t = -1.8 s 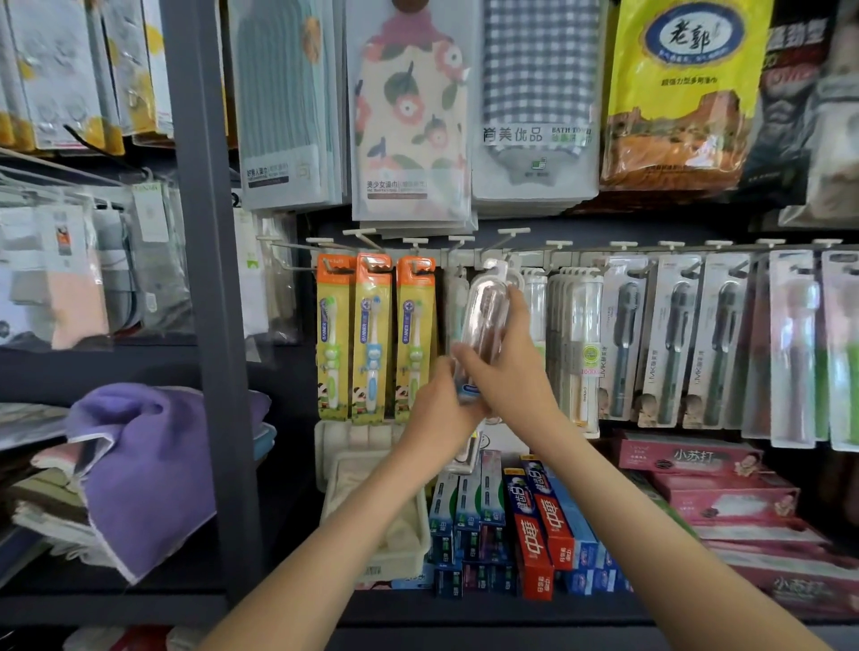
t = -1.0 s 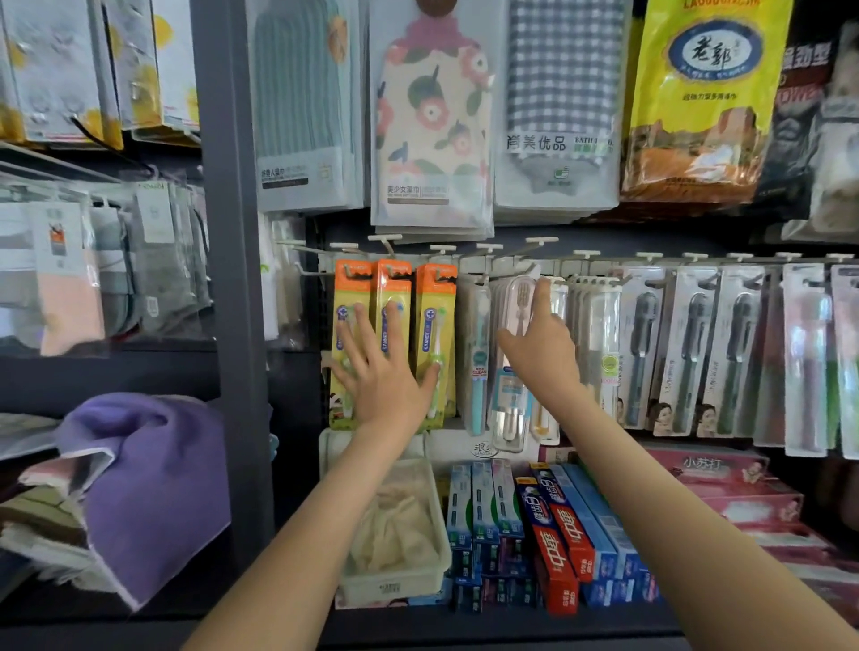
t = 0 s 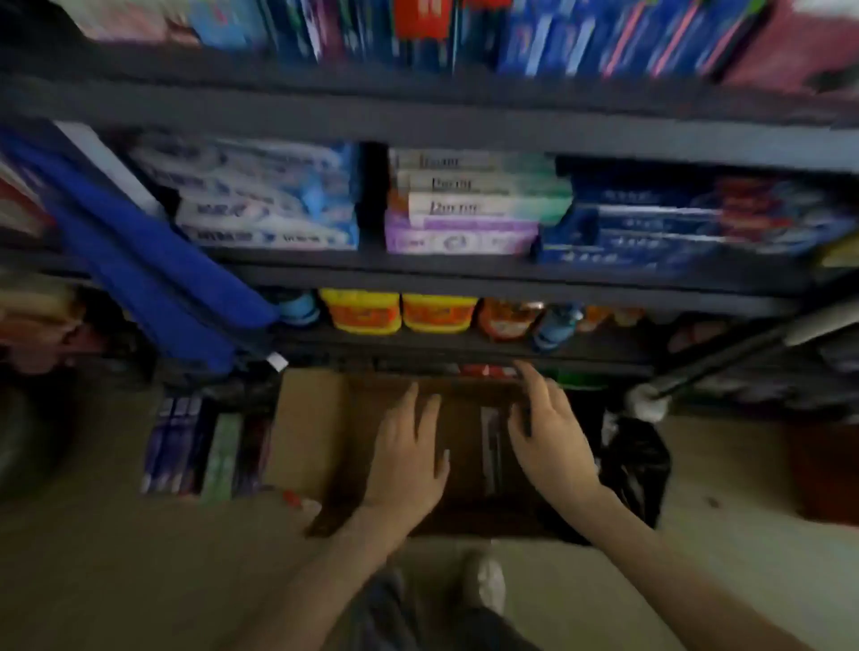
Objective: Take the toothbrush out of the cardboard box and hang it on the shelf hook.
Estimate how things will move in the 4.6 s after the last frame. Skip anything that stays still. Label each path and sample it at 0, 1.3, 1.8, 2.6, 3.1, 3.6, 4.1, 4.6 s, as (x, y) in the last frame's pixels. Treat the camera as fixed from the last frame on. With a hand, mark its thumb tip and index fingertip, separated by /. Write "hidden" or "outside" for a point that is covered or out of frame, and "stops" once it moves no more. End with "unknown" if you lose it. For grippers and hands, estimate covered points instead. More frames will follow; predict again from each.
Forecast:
gray toothbrush in white card pack: (491, 450) (457, 420) (531, 259) hidden hidden hidden hidden hidden
left hand: (453, 449)/(436, 390) (462, 418)/(451, 414) (541, 255)/(568, 197) unknown
right hand: (512, 409)/(516, 361) (489, 451)/(474, 420) (562, 326)/(588, 210) unknown

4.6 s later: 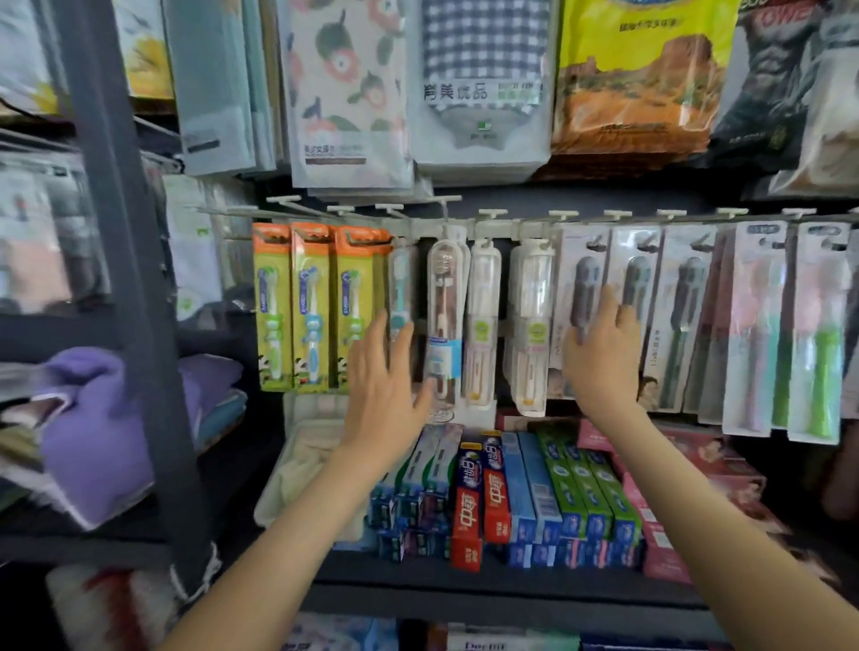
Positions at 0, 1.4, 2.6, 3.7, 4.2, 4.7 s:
toothbrush in clear case with purple label: hidden hidden (454, 412) (478, 422) (484, 335) (443, 328)
left hand: (427, 377)/(406, 325) (378, 341)/(375, 292) (455, 339)/(421, 289) (428, 437)/(422, 371) (416, 365)/(400, 298) (401, 315)/(398, 260)
right hand: (578, 328)/(609, 286) (412, 338)/(439, 278) (473, 379)/(495, 352) (450, 449)/(478, 433) (455, 379)/(519, 300) (429, 352)/(469, 270)

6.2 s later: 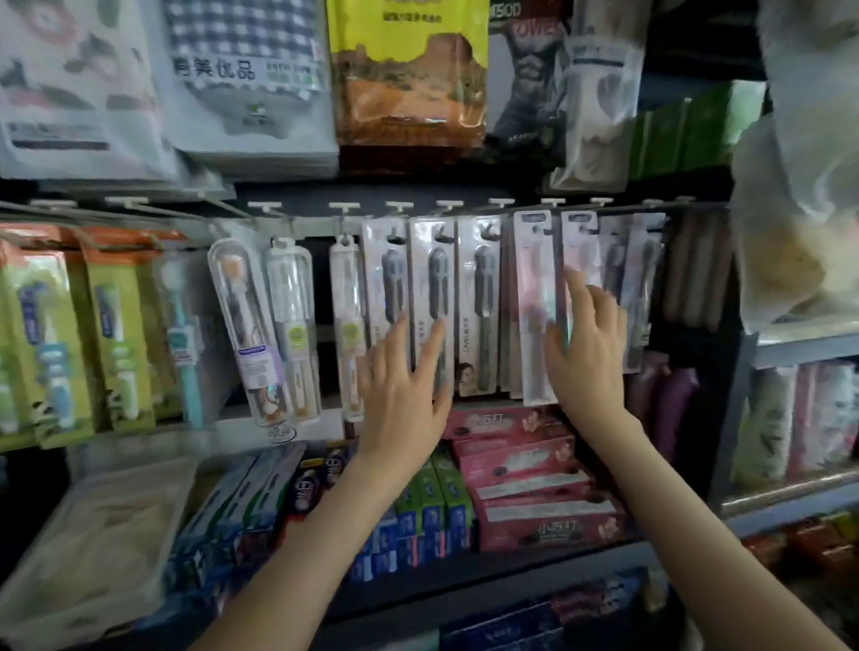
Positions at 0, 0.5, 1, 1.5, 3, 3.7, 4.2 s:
left hand: (443, 381)/(433, 321) (560, 327)/(528, 274) (545, 329)/(534, 277) (553, 330)/(530, 274) (563, 329)/(533, 277) (562, 352)/(540, 291) (602, 343)/(595, 284)
right hand: (555, 323)/(570, 272) (582, 313)/(603, 262) (576, 311)/(598, 263) (578, 307)/(592, 256) (578, 313)/(603, 265) (581, 328)/(611, 285) (648, 316)/(654, 283)

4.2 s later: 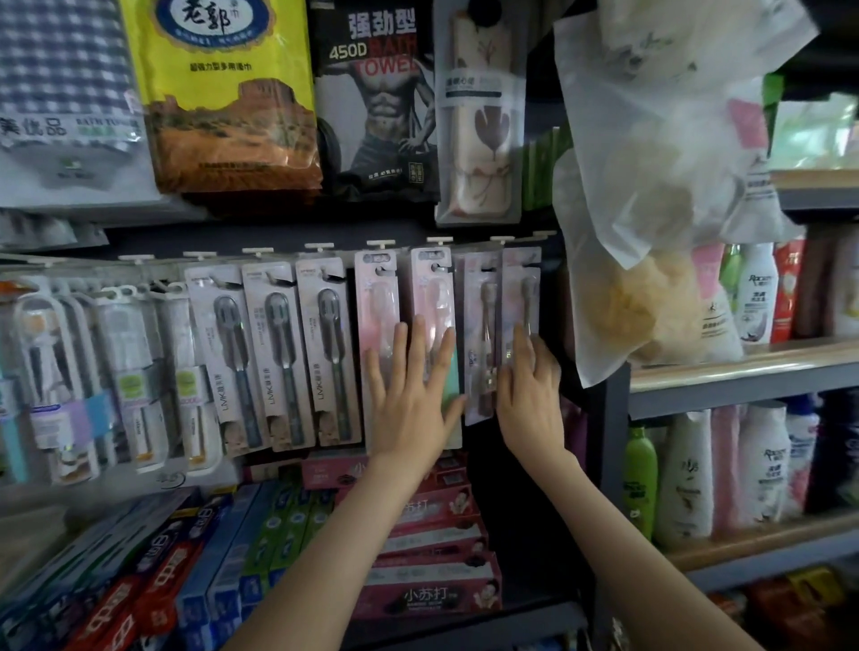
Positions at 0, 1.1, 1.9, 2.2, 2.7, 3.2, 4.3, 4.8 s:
green toothbrush in pastel pack: (436, 346) (425, 370) (427, 388) (440, 383) (407, 365) (427, 360) (399, 360) (392, 357)
left hand: (461, 389)/(442, 327) (432, 369)/(439, 317) (413, 352)/(395, 309) (402, 354)/(364, 285) (375, 350)/(363, 282) (349, 339)/(338, 297) (388, 341)/(361, 283) (387, 387)/(357, 328)
right hand: (503, 361)/(518, 323) (444, 361)/(448, 333) (437, 321)/(429, 326) (441, 299)/(435, 303) (389, 278)/(380, 282) (390, 269)/(382, 272) (400, 295)/(401, 277) (395, 371)/(405, 323)

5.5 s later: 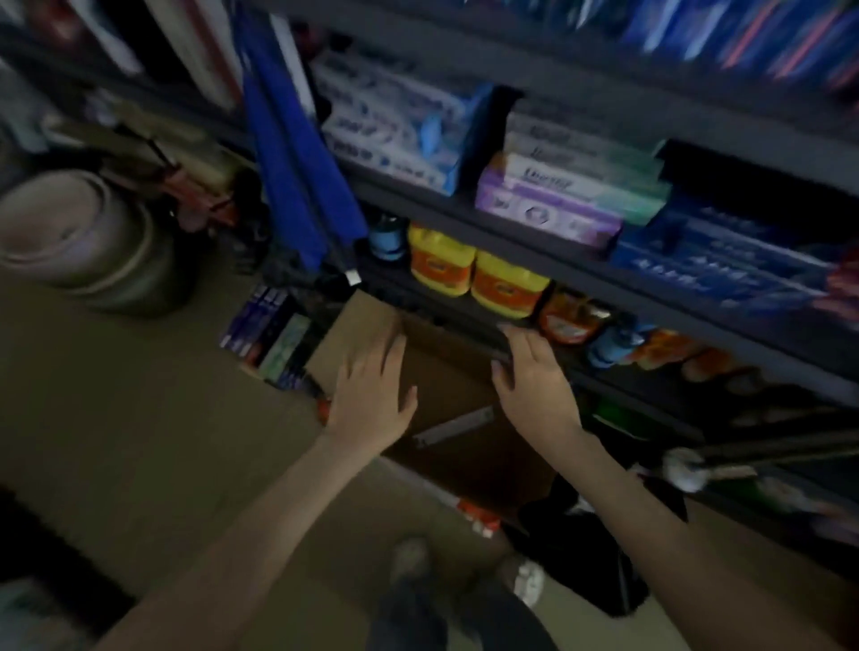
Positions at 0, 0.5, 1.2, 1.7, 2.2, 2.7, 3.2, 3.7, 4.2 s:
pink toothbrush in pastel pack: (454, 427) (449, 426) (480, 386) outside hidden hidden hidden hidden hidden
left hand: (418, 381)/(400, 331) (405, 408)/(413, 367) (428, 386)/(438, 339) outside unknown
right hand: (494, 360)/(500, 319) (455, 439)/(449, 426) (472, 394)/(465, 347) outside unknown

